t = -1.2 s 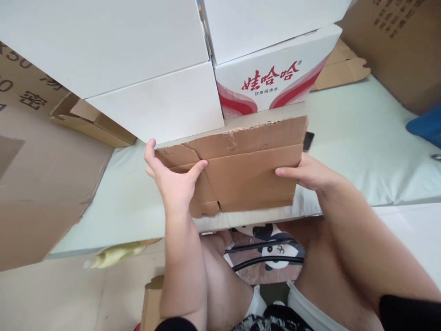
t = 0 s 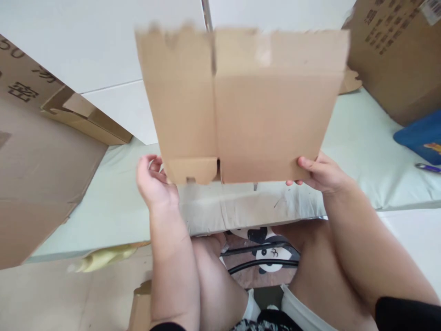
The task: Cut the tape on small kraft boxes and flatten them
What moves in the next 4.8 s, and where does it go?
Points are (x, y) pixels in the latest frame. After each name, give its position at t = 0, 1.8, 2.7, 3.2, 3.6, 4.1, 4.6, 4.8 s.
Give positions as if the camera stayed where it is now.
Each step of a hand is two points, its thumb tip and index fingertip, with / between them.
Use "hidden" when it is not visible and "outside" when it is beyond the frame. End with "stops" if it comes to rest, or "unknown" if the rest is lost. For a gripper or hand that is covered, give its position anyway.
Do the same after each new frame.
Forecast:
small kraft box: (241, 109) (367, 111) (377, 122) (386, 119) (373, 119) (369, 119) (376, 114) (385, 103)
left hand: (148, 154)/(154, 161) (185, 161)/(180, 166) (192, 160)/(187, 166) (204, 155)/(198, 161) (215, 153)/(209, 158) (269, 155)/(262, 161) (354, 140)/(357, 125) (352, 127)/(346, 121)
right hand: (297, 159)/(284, 161) (310, 147)/(323, 139) (318, 151)/(320, 148) (331, 142)/(352, 126) (326, 145)/(325, 136) (305, 146)/(318, 133) (312, 143)/(312, 130) (332, 135)/(326, 135)

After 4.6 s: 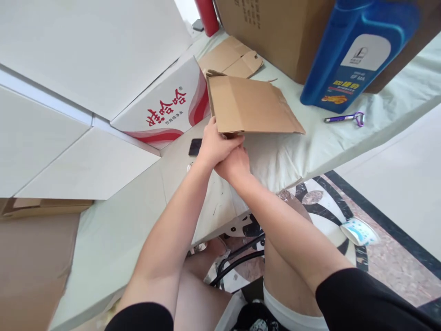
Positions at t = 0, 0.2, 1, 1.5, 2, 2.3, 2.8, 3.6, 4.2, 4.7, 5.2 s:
small kraft box: (252, 106) (253, 94) (262, 104) (264, 117) (273, 88) (250, 61) (238, 82) stops
small kraft box: (45, 210) (45, 210) (45, 210) (45, 210) (45, 210) (45, 210) (45, 210) (45, 210) (51, 210) (70, 231) (132, 256)
left hand: (241, 139)/(236, 125) (236, 128)/(228, 125) (235, 140)/(234, 139) (236, 154)/(240, 154) (225, 131)/(225, 132) (225, 103)/(221, 103) (204, 126)/(211, 131) (111, 225)/(109, 231) (81, 259)/(82, 262) outside (43, 263)/(48, 260)
right hand: (214, 154)/(214, 140) (219, 144)/(217, 145) (264, 124)/(248, 127) (260, 127)/(253, 125) (236, 126)/(235, 128) (238, 126)/(240, 122) (226, 129)/(226, 130) (180, 207)/(180, 203) (30, 241)/(28, 241) (64, 255)/(65, 259) (137, 281)/(132, 300)

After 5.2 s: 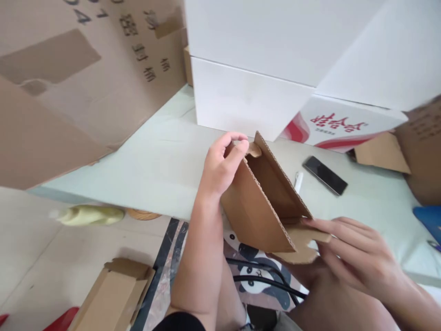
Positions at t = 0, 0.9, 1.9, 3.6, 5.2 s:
small kraft box: (265, 202) (275, 183) (266, 188) (285, 167) (285, 167)
left hand: (246, 143)/(248, 144) (283, 150)/(260, 135) (270, 149)/(257, 147) (278, 148)/(272, 155) (274, 161)/(267, 155)
right hand: (324, 242)/(320, 256) (324, 214)/(326, 195) (289, 226)/(312, 201) (338, 197)/(307, 179) (331, 203)/(331, 175)

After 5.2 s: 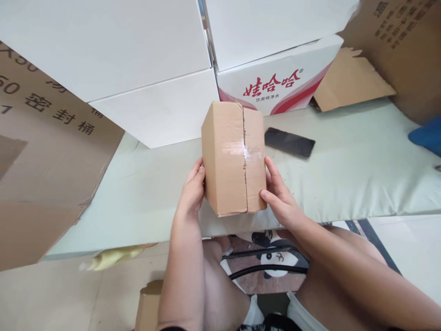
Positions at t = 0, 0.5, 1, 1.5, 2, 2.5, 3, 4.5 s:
small kraft box: (234, 159) (233, 159) (233, 158) (233, 158) (232, 158) (233, 158) (233, 158) (230, 167)
right hand: (261, 190)/(263, 155) (258, 191)/(258, 156) (256, 192)/(254, 158) (257, 192)/(254, 157) (257, 191)/(249, 160) (256, 191)/(249, 160) (256, 190)/(249, 160) (264, 191)/(246, 166)

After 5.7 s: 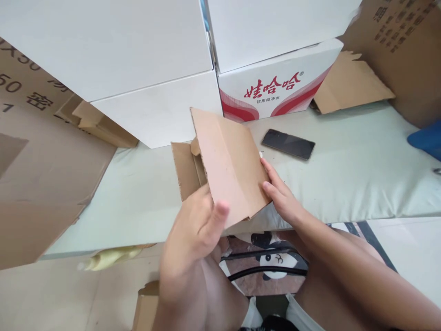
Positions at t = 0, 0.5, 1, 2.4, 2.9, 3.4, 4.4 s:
small kraft box: (224, 165) (217, 158) (227, 181) (242, 171) (227, 186) (236, 178) (254, 164)
white utility knife: (261, 155) (261, 155) (261, 155) hidden hidden (265, 167) (355, 146)
left hand: (237, 208)/(239, 185) (243, 186)/(246, 168) (258, 197)/(260, 186) (179, 221)/(180, 170) (142, 215)/(163, 173) unknown
right hand: (260, 181)/(258, 157) (257, 192)/(255, 166) (266, 182)/(259, 161) unknown

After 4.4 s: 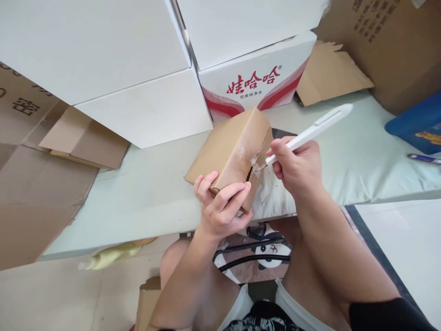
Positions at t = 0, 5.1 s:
small kraft box: (231, 158) (231, 226)
white utility knife: (307, 136) (257, 155)
left hand: (243, 202)/(255, 189) (185, 191)/(208, 191)
right hand: (270, 136)/(270, 155) (266, 175)/(260, 192)

